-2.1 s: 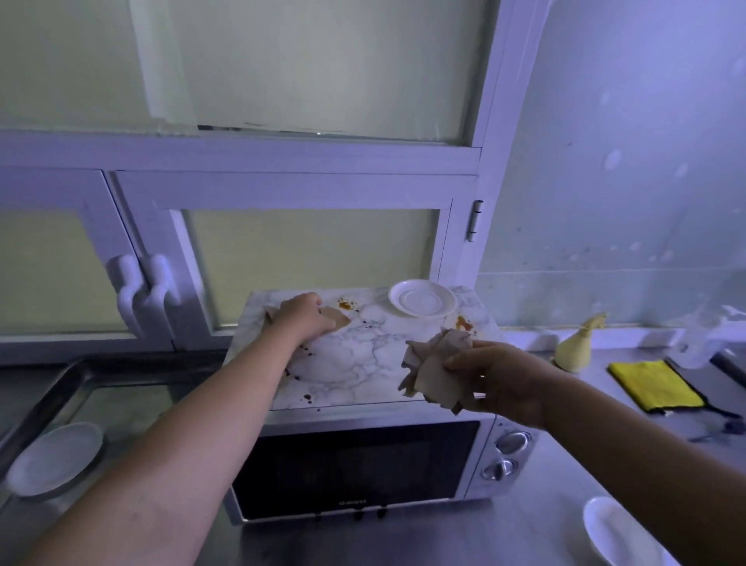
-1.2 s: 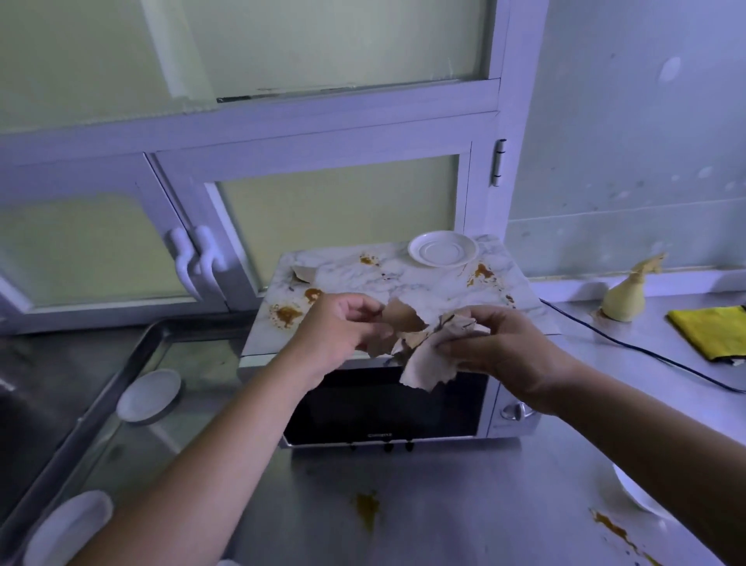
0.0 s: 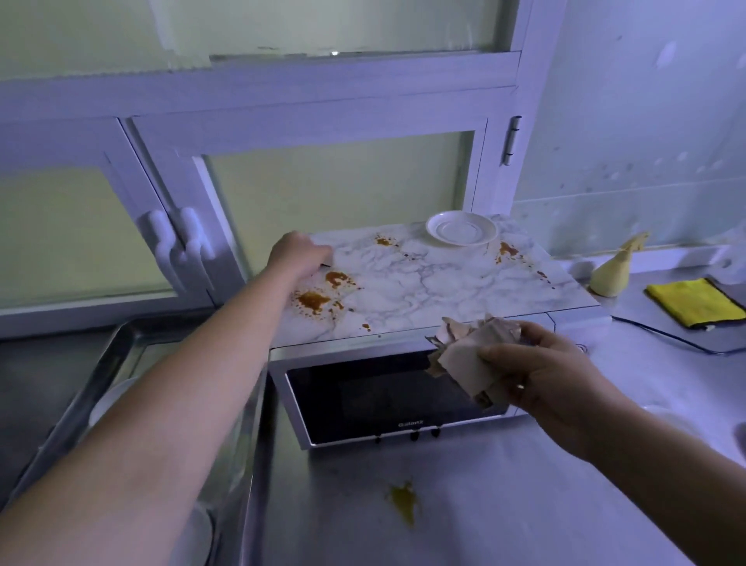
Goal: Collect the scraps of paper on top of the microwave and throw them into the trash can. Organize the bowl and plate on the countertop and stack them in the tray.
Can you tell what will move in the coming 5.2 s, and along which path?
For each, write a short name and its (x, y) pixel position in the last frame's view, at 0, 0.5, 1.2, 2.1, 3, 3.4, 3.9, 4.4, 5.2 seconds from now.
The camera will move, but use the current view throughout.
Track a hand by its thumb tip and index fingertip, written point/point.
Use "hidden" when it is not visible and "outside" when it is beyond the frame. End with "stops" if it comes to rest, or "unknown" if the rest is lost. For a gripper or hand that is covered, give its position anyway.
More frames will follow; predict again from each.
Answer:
bundle of brown paper scraps: (472, 356) (502, 385) (495, 398) (562, 516) outside outside outside outside outside
brown paper scrap: (325, 259) (358, 290) (437, 364) outside hidden hidden hidden hidden hidden
left hand: (331, 253)/(319, 255) (323, 262)/(305, 245) (426, 361)/(422, 349) outside outside outside outside outside outside
right hand: (481, 354)/(477, 334) (499, 378)/(497, 359) (598, 467)/(555, 431) outside outside outside outside outside outside

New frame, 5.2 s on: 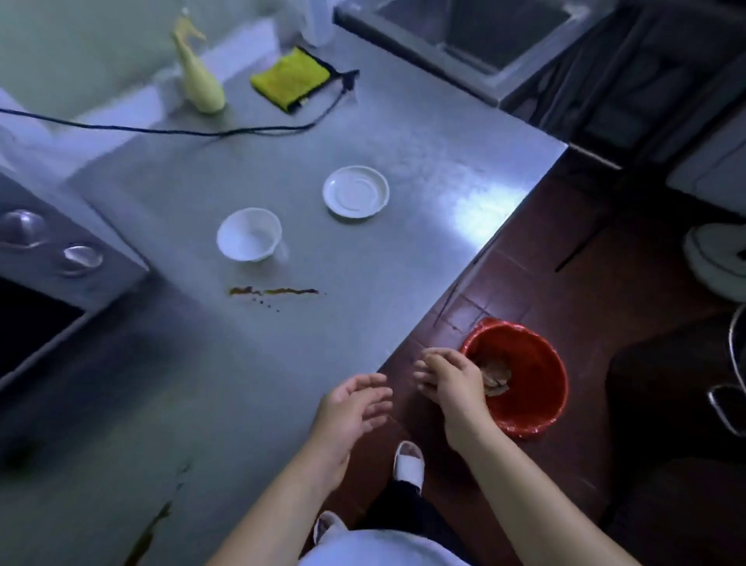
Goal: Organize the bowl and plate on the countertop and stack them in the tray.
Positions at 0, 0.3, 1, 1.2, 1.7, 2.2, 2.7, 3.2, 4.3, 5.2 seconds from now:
small white plate: (356, 191) (356, 191) (356, 191) (356, 191) (354, 194) (354, 205) (238, 445) outside outside outside
left hand: (380, 395)/(386, 385) (238, 459)/(244, 446) (182, 453)/(188, 442) (207, 405)/(213, 394) (267, 332)/(271, 320) (246, 391)/(247, 377) outside outside outside outside
right hand: (425, 362)/(419, 358) (287, 422)/(273, 422) (274, 368)/(265, 365) (297, 288)/(305, 279) (375, 187)/(394, 170) (385, 202)/(376, 193) (279, 453)/(265, 437) outside outside outside

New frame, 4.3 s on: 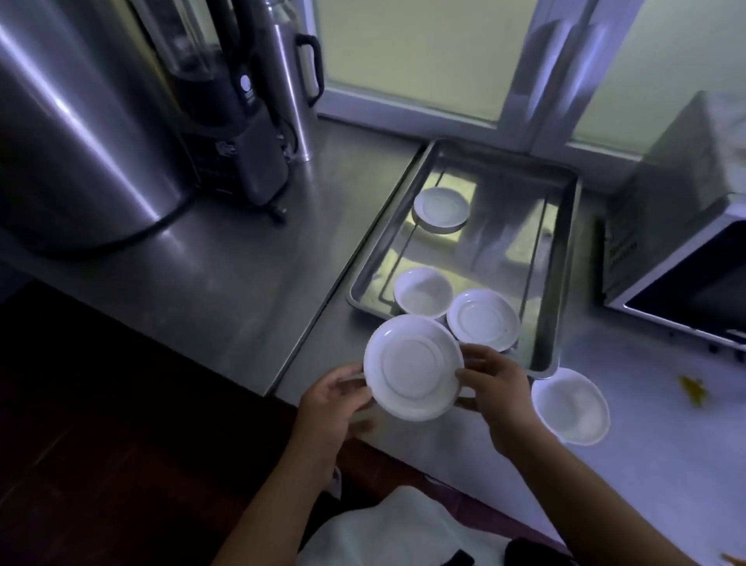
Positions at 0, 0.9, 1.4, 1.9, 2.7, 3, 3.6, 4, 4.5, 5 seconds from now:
small white plate: (413, 366) (483, 312) (479, 307) (483, 281) (486, 282) (486, 282) hidden hidden hidden hidden
small white plate: (483, 320) (483, 320) (475, 321) (480, 294) hidden hidden hidden hidden hidden hidden
small white plate: (441, 208) (441, 208) (441, 208) (441, 208) (485, 213) (483, 287) stops
small white bowl: (423, 293) (423, 291) (419, 290) (422, 272) (414, 267) stops
small white bowl: (570, 406) (570, 406) (570, 406) (570, 406) (570, 406) (570, 406) (570, 406) (559, 422) (412, 339) (413, 268)
left hand: (370, 391)/(370, 371) (416, 311)/(414, 281) (440, 313)/(426, 254) (443, 291)/(427, 239) (407, 314)/(396, 279) (404, 316)/(394, 278) (395, 310)/(409, 299) (408, 320)/(425, 313) (405, 379)/(425, 295) (406, 303)/(438, 239)
right hand: (459, 378)/(451, 352) (510, 299)/(510, 281) (445, 337)/(462, 283) (453, 296)/(469, 256) (516, 222)/(508, 209) (510, 266)/(497, 261) (585, 313)/(585, 304) (586, 444)/(578, 427) (437, 358)/(432, 328) (459, 363)/(457, 353)

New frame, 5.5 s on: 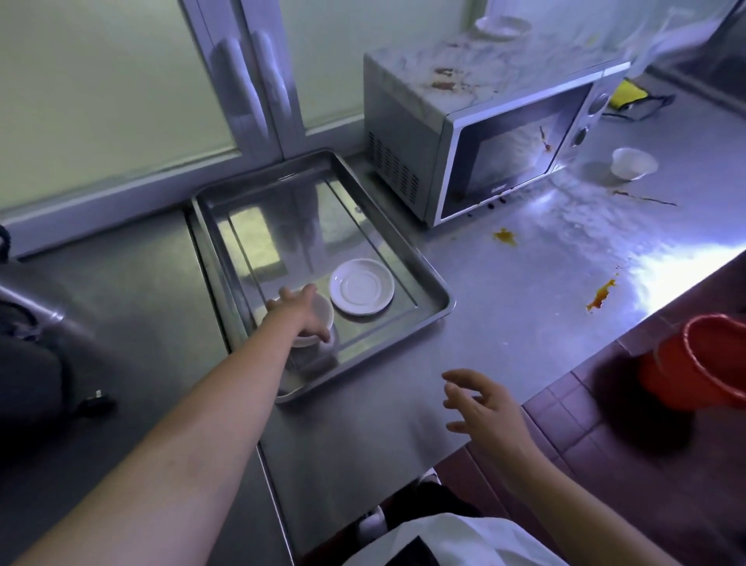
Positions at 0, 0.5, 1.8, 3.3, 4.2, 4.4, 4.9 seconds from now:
small white bowl: (303, 327) (376, 336) (303, 319) hidden hidden hidden (300, 319)
small white bowl: (303, 316) (361, 332) (303, 311) hidden hidden hidden (293, 312)
small white bowl: (633, 163) (633, 163) (633, 163) (633, 163) (635, 163) (671, 154) outside
left hand: (330, 340)/(314, 286) (370, 370)/(368, 285) (329, 336)/(313, 283) (712, 286)/(709, 272) (627, 167)/(615, 157) (662, 163)/(655, 147) outside
right hand: (447, 383)/(440, 376) (420, 370)/(421, 333) (488, 425)/(472, 425) outside outside outside outside

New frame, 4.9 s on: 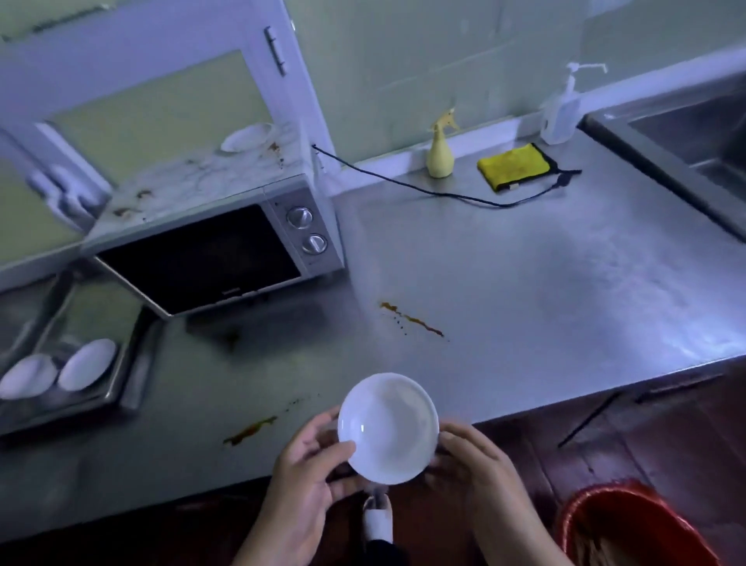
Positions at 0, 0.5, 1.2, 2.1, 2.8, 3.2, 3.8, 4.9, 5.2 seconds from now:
small white bowl: (28, 382) (28, 382) (28, 382) (28, 382) (27, 386) outside outside (21, 391) (21, 391)
small white bowl: (27, 375) (27, 375) (27, 375) (27, 375) (25, 381) outside outside (18, 387) (18, 387)
small white bowl: (388, 427) (239, 498) outside outside (23, 376) outside outside (17, 382) (17, 382)
left hand: (356, 452)/(353, 418) (210, 519)/(206, 479) outside outside outside outside outside outside (20, 300)/(30, 282)
right hand: (428, 449)/(423, 432) (283, 527)/(281, 495) outside outside (6, 404)/(23, 360) outside outside (16, 345)/(35, 330) (85, 308)/(89, 300)

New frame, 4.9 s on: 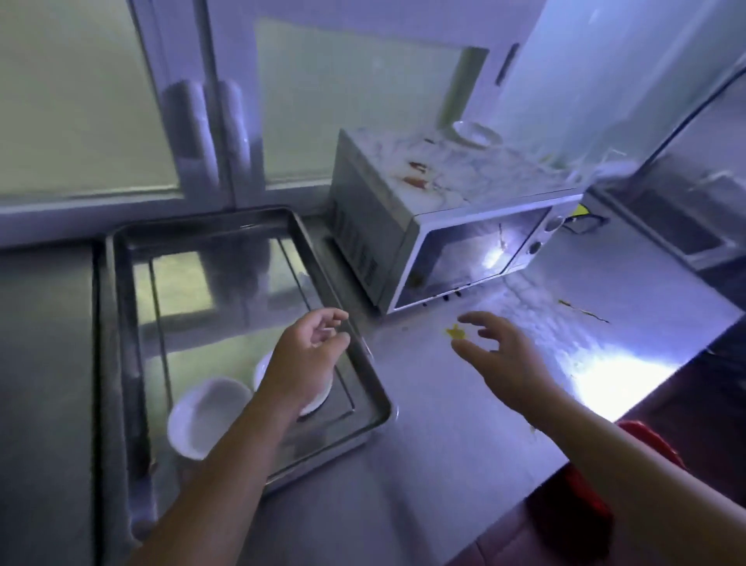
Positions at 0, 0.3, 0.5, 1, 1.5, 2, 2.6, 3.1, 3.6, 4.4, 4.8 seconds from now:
small white plate: (477, 133) (477, 133) (477, 133) (478, 133) (487, 143) (487, 278) (321, 411) (293, 377) (301, 386) stops
left hand: (348, 332)/(352, 318) (427, 281)/(430, 259) (448, 247)/(437, 205) (431, 250)/(443, 211) (429, 242)/(445, 204) (455, 275)/(433, 270) (276, 428)/(274, 398) (276, 357)/(267, 333) (334, 405)/(309, 346) (528, 467)/(518, 456) (602, 435)/(609, 434)
right hand: (454, 340)/(455, 320) (550, 294)/(548, 286) (552, 243)/(552, 234) (498, 155)/(489, 142) (514, 152)/(505, 150) (519, 307)/(520, 306) (411, 472)/(401, 461) (463, 502)/(457, 496) (461, 477)/(455, 468) (598, 530)/(597, 511) (678, 482)/(676, 468)

